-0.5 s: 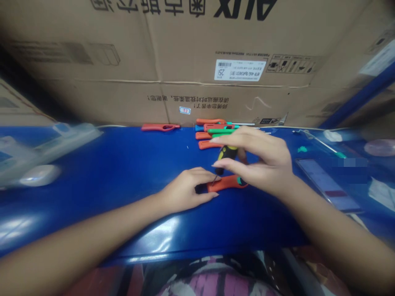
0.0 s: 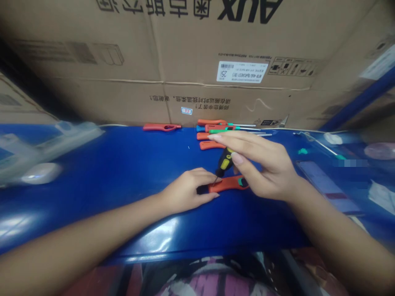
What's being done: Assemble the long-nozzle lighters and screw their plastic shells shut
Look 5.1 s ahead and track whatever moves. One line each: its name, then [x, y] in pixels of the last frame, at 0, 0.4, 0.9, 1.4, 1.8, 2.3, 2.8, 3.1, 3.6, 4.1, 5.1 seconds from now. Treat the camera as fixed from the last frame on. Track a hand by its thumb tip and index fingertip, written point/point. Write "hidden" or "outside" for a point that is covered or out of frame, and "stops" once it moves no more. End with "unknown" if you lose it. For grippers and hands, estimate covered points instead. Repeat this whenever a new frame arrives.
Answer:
orange long-nozzle lighter: [230, 183] [230, 183] [229, 184] [229, 184] [229, 184] [229, 184] [230, 184] [229, 184] [222, 186] [229, 183] [218, 184]
black and yellow screwdriver: [225, 163] [223, 159] [229, 164] [223, 157] [225, 159] [227, 163] [225, 164] [225, 168] [223, 171] [229, 161] [267, 131]
left hand: [218, 196]/[225, 183] [218, 196]/[225, 185] [219, 196]/[224, 186] [219, 196]/[225, 183] [219, 197]/[224, 183] [219, 195]/[221, 187] [219, 195]/[223, 185] [218, 195]/[222, 186] [219, 193]/[220, 188] [220, 195]/[223, 184] [197, 195]/[203, 190]
right hand: [232, 160]/[212, 144] [230, 158]/[210, 142] [224, 166]/[214, 152] [230, 155]/[209, 139] [230, 157]/[211, 135] [220, 169]/[213, 155] [232, 162]/[211, 151] [229, 165]/[212, 148] [229, 174]/[206, 160] [226, 166]/[215, 150] [257, 136]/[260, 116]

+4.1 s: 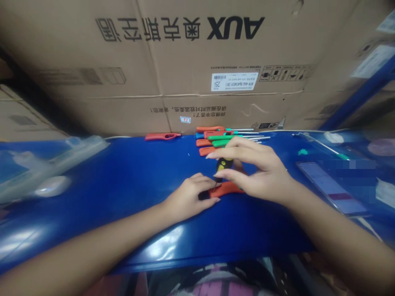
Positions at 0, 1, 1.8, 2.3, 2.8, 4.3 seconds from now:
orange long-nozzle lighter: [228, 188] [218, 190] [220, 131] stops
black and yellow screwdriver: [223, 167] [262, 136] [266, 159] hidden hidden [271, 159]
red plastic shell half: [162, 136] [162, 136] [162, 136] [162, 136] hidden [218, 178]
left hand: [220, 200]/[222, 189] [197, 201]/[203, 197] [206, 135]/[210, 134] [189, 131]/[192, 126] unknown
right hand: [220, 172]/[209, 158] [248, 142]/[249, 123] [263, 163]/[264, 159] [259, 160]/[263, 154] [245, 165]/[242, 144] [233, 191]/[244, 187]

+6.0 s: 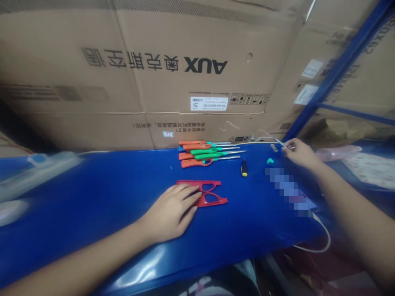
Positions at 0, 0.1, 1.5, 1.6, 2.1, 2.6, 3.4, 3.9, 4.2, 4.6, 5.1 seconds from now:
metal nozzle tube with wires and teal collar: [281, 143] [267, 143] [224, 199] [225, 199] [224, 198] [217, 199] [215, 199] [217, 198] stops
left hand: [194, 208]/[204, 196] [196, 208]/[204, 195] [197, 199]/[205, 195] [196, 199]/[205, 195] [196, 198]/[205, 195] [197, 199]/[203, 196] [197, 200]/[201, 198] [199, 199]/[202, 197] [198, 200]/[202, 198] [197, 202]/[201, 202] [197, 203]/[202, 204]
right hand: [279, 147]/[284, 148] [267, 149]/[269, 148] [233, 200]/[225, 199] [234, 200]/[226, 199] [233, 200]/[223, 196] [219, 195]/[219, 198] [220, 199]/[216, 197] [216, 203]/[210, 205] stops

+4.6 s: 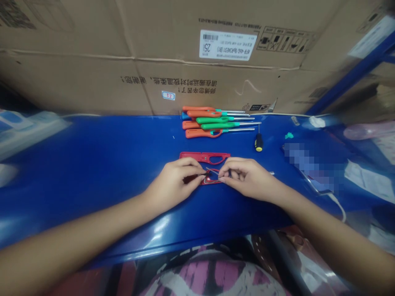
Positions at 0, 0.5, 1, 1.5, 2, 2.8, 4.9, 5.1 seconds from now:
metal nozzle tube with wires and teal collar: [231, 174] [232, 174] [232, 174] hidden hidden hidden [243, 171] [242, 171]
small teal plastic trigger: [289, 136] [289, 136] [289, 136] [289, 136] [289, 136] [289, 136] hidden [247, 135]
left hand: [204, 176]/[209, 177] [204, 178]/[209, 179] [203, 176]/[208, 178] [203, 177]/[210, 178] [197, 187]/[204, 172] [198, 183]/[205, 171] stops
right hand: [221, 179]/[220, 181] [222, 178]/[219, 179] [223, 179]/[224, 174] [222, 179]/[224, 178] [221, 179]/[225, 178] [214, 173]/[214, 177] unknown

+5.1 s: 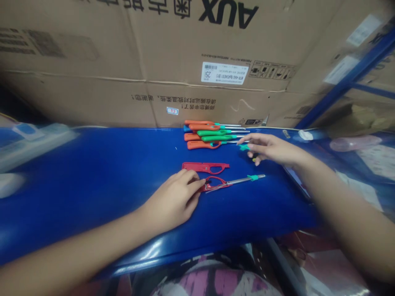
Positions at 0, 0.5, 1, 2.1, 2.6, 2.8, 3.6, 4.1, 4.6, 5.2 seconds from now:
red plastic shell half: [209, 185] [208, 187] [209, 187] [202, 186] [200, 188] [201, 188] [200, 187] [207, 190] [210, 188] [210, 189]
metal nozzle tube with wires and teal collar: [241, 180] hidden hidden [234, 178] [233, 183] [233, 184] hidden hidden hidden hidden
small teal plastic trigger: [244, 148] [210, 175] [210, 175] [214, 180] [211, 183] [210, 183] [210, 184] [211, 185] [213, 186] [211, 183]
left hand: [198, 192]/[209, 184] [205, 184]/[208, 175] [207, 183]/[207, 185] [203, 189]/[206, 181] [201, 191]/[205, 183] [202, 192]/[205, 184] [202, 192]/[207, 180] [203, 194]/[211, 185] [202, 195]/[212, 186] [200, 195]/[209, 191]
right hand: [245, 147]/[240, 145] [215, 176]/[209, 173] [210, 175]/[209, 178] [221, 182]/[222, 185] [219, 186]/[220, 191] [219, 187]/[221, 192] [220, 187]/[221, 191] [222, 192]/[218, 191] [222, 187]/[222, 186] [225, 187]/[222, 188]

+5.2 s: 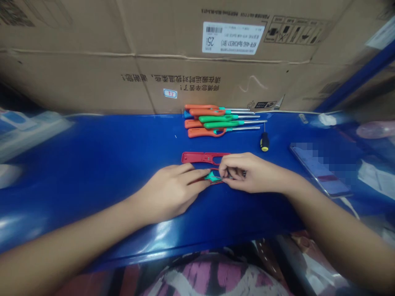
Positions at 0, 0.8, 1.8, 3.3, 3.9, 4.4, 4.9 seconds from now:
red plastic shell half: [212, 182] [209, 178] [205, 174] [196, 181] stops
metal nozzle tube with wires and teal collar: hidden hidden [250, 168] [268, 167] stops
small piezo igniter: [303, 118] [303, 118] [299, 101] [191, 152] [194, 160] [198, 168] [198, 169]
left hand: [200, 189]/[211, 184] [203, 187]/[212, 182] [194, 171]/[205, 164] [189, 156]/[199, 156] [192, 157]/[199, 167] [198, 164]/[201, 176] [199, 166]/[199, 178]
right hand: [228, 180]/[225, 181] [226, 180]/[225, 178] [287, 101]/[291, 104] [211, 187]/[212, 185] [206, 172]/[210, 174] [205, 175]/[208, 178] [206, 172]/[207, 174]

